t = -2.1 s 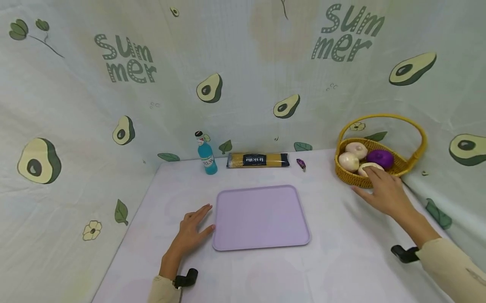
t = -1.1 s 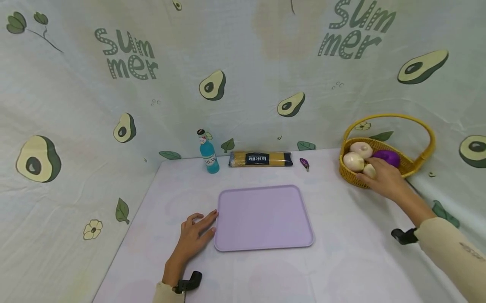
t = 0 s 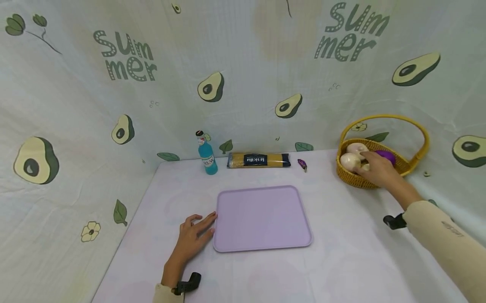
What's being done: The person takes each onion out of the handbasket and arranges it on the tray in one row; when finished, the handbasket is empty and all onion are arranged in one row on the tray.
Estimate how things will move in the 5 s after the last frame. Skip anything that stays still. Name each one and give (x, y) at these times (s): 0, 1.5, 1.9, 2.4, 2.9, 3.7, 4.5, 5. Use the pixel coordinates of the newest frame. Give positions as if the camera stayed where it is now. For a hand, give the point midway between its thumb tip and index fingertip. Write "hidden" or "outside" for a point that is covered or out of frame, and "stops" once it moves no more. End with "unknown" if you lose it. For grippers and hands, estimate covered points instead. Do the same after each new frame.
right hand: (363, 161) (356, 160) (352, 159) (351, 158) (353, 156) (356, 154) (354, 156) (352, 157)

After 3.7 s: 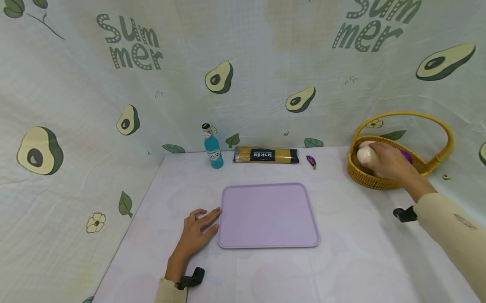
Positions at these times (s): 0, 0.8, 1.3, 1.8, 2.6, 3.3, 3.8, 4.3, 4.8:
white onion with purple patch: (367, 156) (365, 157) (362, 158) (361, 159) (358, 159) (355, 160) (353, 161) (350, 162) (346, 164)
right hand: (372, 153) (370, 156) (368, 157) (366, 160) (363, 160) (360, 161) (357, 163) (355, 165) (351, 166)

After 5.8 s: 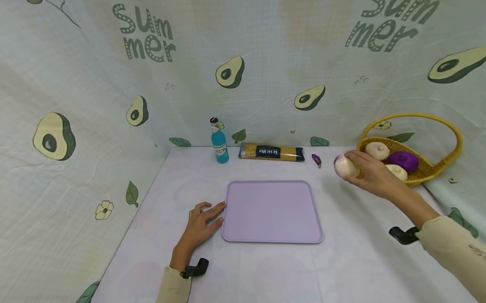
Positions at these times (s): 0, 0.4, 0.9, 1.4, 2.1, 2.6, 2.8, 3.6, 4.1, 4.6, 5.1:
white onion with purple patch: (345, 166) (343, 167) (341, 168) (338, 170) (335, 172) (332, 173) (331, 174) (327, 176) (324, 178) (320, 179) (317, 180)
right hand: (350, 168) (347, 169) (345, 170) (342, 172) (339, 175) (335, 177) (334, 177) unknown

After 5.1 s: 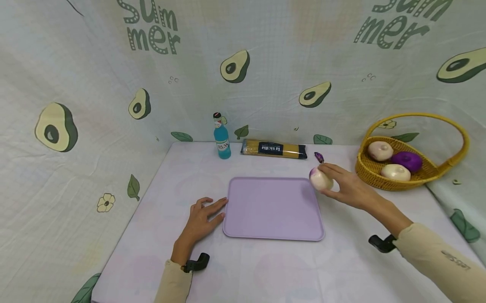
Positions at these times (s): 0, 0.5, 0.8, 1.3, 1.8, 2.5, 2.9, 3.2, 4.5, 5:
white onion with purple patch: (320, 178) (316, 179) (312, 179) (301, 180) (289, 181) (273, 182) (264, 181) (256, 180) (242, 182) (239, 182)
right hand: (324, 181) (319, 181) (314, 182) (302, 182) (290, 185) (272, 184) (263, 183) (254, 183) (241, 184) (238, 184)

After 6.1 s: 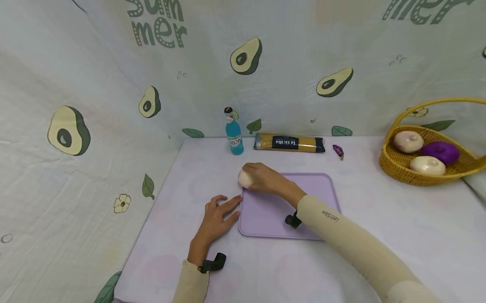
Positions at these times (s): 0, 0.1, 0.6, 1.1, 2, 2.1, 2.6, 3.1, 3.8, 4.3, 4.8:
right hand: (246, 180) (246, 179) (261, 176) (290, 171) (346, 165) (351, 165) (372, 163) (394, 162) (423, 161) (433, 162) (434, 163)

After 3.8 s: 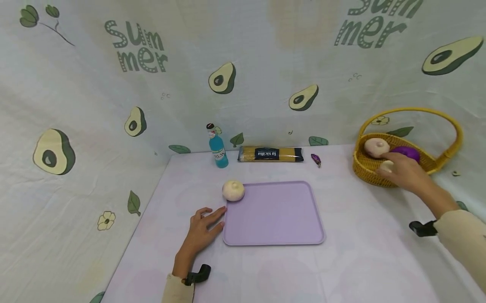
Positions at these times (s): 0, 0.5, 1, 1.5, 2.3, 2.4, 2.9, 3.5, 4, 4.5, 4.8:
white onion with purple patch: (390, 167) (391, 167) (390, 168) (389, 167) (389, 160) (388, 160) (386, 159) (373, 161) (363, 162) (355, 164) (351, 165)
right hand: (385, 163) (395, 164) (396, 165) (394, 167) (394, 157) (394, 156) (390, 156) (378, 158) (366, 161) (358, 163) (354, 163)

